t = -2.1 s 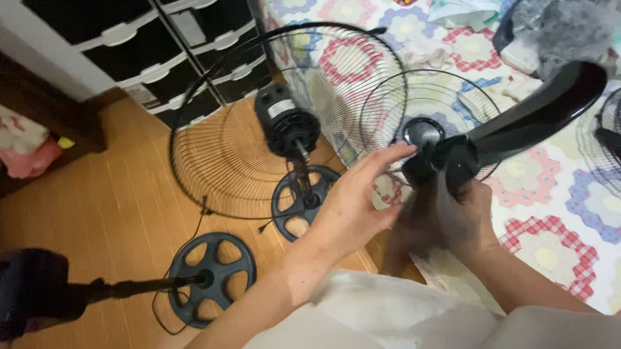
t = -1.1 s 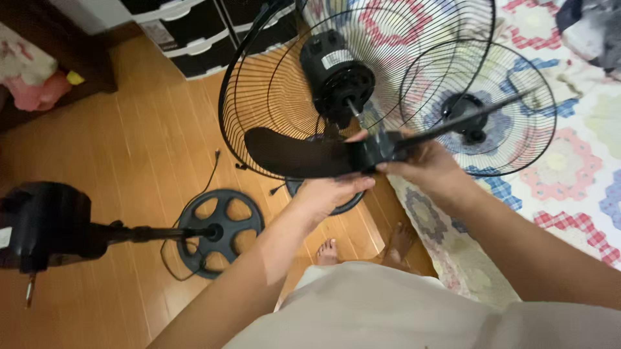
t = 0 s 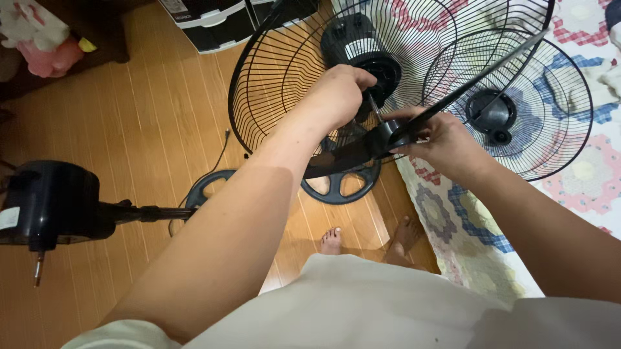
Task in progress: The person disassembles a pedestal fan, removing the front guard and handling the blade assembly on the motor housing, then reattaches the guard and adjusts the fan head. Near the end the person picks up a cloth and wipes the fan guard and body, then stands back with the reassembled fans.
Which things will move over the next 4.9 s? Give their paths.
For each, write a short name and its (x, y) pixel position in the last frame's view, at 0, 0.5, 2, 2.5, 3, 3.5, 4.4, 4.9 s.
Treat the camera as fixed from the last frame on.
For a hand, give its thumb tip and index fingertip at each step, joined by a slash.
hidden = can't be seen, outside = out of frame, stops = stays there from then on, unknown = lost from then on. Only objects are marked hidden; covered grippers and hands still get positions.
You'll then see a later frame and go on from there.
black three-blade fan propeller: (386, 138) (383, 135) (382, 132) (378, 123) (386, 115) (391, 111) (383, 113) (383, 113)
black pedestal fan with rear guard: (364, 63) (364, 63) (368, 73) (369, 79) (368, 75) (367, 78) (359, 65) (359, 65)
left hand: (351, 89)/(371, 78) (352, 106)/(378, 96) (365, 36)/(367, 33) (370, 50)/(374, 46) (366, 48)/(369, 43) (370, 47)/(376, 38) outside (329, 93)/(327, 103)
right hand: (394, 153)/(385, 121) (391, 152)/(396, 134) (387, 150)/(401, 114) (384, 140)/(392, 104) (382, 128)/(412, 132) (381, 130)/(417, 125) (500, 157)/(506, 148) (465, 144)/(472, 126)

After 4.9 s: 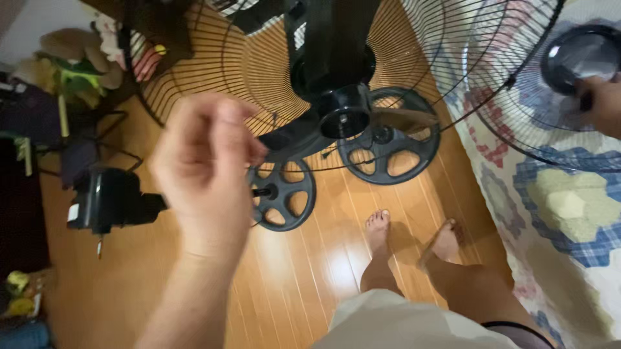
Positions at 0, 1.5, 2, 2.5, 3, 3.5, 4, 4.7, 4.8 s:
black three-blade fan propeller: (342, 107) (403, 85) (403, 87) (407, 84) stops
small black blade cap nut: (587, 100) (337, 129) (332, 140) (299, 143) (300, 135) (322, 129) (292, 140) (298, 140) (306, 137)
left hand: (231, 107)/(241, 115) (398, 95)/(407, 60) (399, 95)/(404, 55) (400, 99)/(408, 64) (398, 100)/(406, 61) (400, 100)/(405, 61) (396, 101)/(405, 64) stops
right hand: (555, 105)/(570, 79) (424, 114)/(416, 110) (424, 116)/(427, 108) (387, 122)/(415, 105) (395, 108)/(418, 110) (425, 98)/(423, 106) (400, 120)/(435, 105) (389, 120)/(415, 101) (395, 116)/(420, 105)

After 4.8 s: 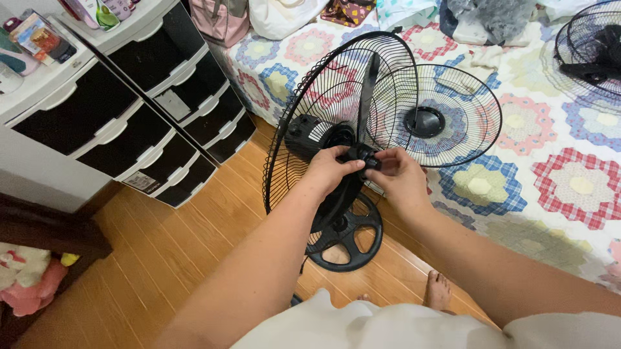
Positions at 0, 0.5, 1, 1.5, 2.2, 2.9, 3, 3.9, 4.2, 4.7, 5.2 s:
black three-blade fan propeller: (358, 156) (361, 157) (360, 156) (360, 156) (360, 157) (360, 156) (361, 157) (361, 155) (359, 155) (360, 154) (347, 164)
left hand: (363, 164)/(353, 151) (364, 165)/(354, 151) (363, 164)/(351, 149) (365, 166)/(353, 151) (363, 165)/(352, 150) (364, 164)/(353, 150) (363, 164)/(351, 150) (365, 163)/(354, 149) (363, 164)/(354, 152) (364, 165)/(354, 152) (342, 161)/(329, 145)
right hand: (370, 173)/(378, 161) (386, 153)/(383, 167) (372, 169)/(376, 164) (370, 175)/(382, 162) (402, 148)/(386, 153) (408, 137)/(390, 142) (397, 144)/(385, 153) (402, 139)/(391, 151) (373, 158)/(380, 158) (373, 158)/(379, 163) (433, 160)/(437, 160)

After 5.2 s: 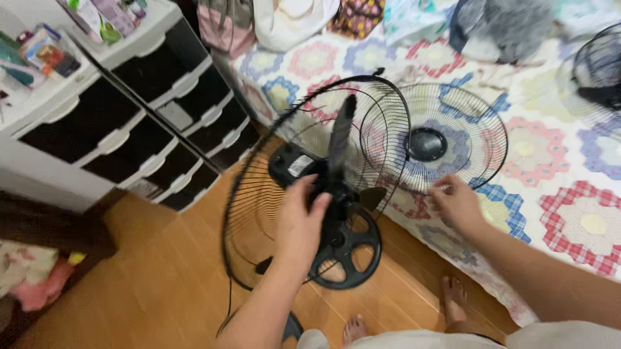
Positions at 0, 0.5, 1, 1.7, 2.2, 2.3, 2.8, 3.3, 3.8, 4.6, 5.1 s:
black wire front fan guard: (426, 143) (426, 143) (448, 135) (395, 146) (331, 176) (330, 177) (349, 188) (340, 182) (340, 172) (341, 186) (344, 185)
left hand: (325, 196)/(314, 177) (393, 220)/(389, 210) (420, 233)/(419, 225) (280, 257)/(266, 231) (235, 254)/(205, 249) (236, 252)/(206, 249) (178, 244)/(202, 228) (129, 229)/(162, 232) (198, 210)/(189, 187) (214, 221)/(201, 202) (221, 217)/(220, 197)
right hand: (430, 189)/(435, 189) (472, 219)/(455, 198) (493, 133)/(487, 130) outside/(463, 4) (375, 47)/(369, 49) (370, 51)/(366, 55) (361, 23)/(356, 34) (414, 52)/(386, 62) (396, 85)/(389, 56) (388, 108)/(383, 75) (394, 106)/(385, 83)

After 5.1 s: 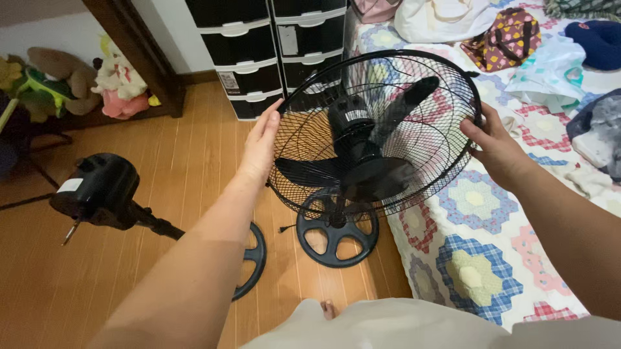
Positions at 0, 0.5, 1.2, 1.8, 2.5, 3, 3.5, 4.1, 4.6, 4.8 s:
left hand: (274, 112)/(282, 101) (285, 115)/(290, 103) (326, 92)/(321, 79) (321, 141)/(306, 80) (319, 146)/(299, 83) (322, 143)/(304, 85) (324, 144)/(308, 82) (255, 185)/(269, 187) (263, 181)/(279, 189) (261, 171)/(274, 175)
right hand: (464, 123)/(472, 104) (468, 127)/(473, 101) (468, 127)/(475, 106) (462, 127)/(473, 105) (443, 139)/(470, 76) (399, 121)/(421, 27) (334, 138)/(313, 74) (414, 62)/(412, 55) (413, 59)/(413, 63) (414, 61)/(412, 64)

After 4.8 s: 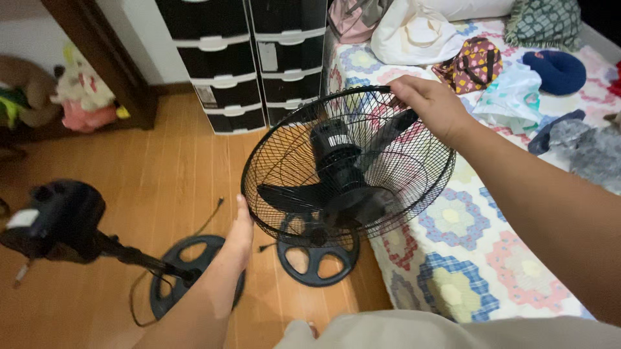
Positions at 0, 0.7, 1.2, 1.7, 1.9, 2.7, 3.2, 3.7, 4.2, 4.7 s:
black wire front fan guard: (357, 190) (378, 189) (362, 196) (364, 195) (364, 194) (362, 205) stops
black wire front fan guard: hidden hidden hidden hidden hidden hidden outside outside (520, 317) (556, 323)
left hand: (242, 193)/(255, 196) (337, 140)/(328, 63) (336, 140)/(331, 83) (342, 136)/(334, 82) (346, 138)/(333, 82) (394, 84)/(406, 68) (594, 302)/(597, 298) (603, 323)/(599, 319) (596, 343)/(587, 337) (620, 341)/(610, 335)
right hand: (397, 89)/(394, 91) (421, 213)/(404, 216) (395, 208)/(383, 203) (425, 203)/(412, 194) (429, 201)/(413, 190) (558, 301)/(534, 294) outside/(609, 335) outside outside (596, 339)/(585, 332)

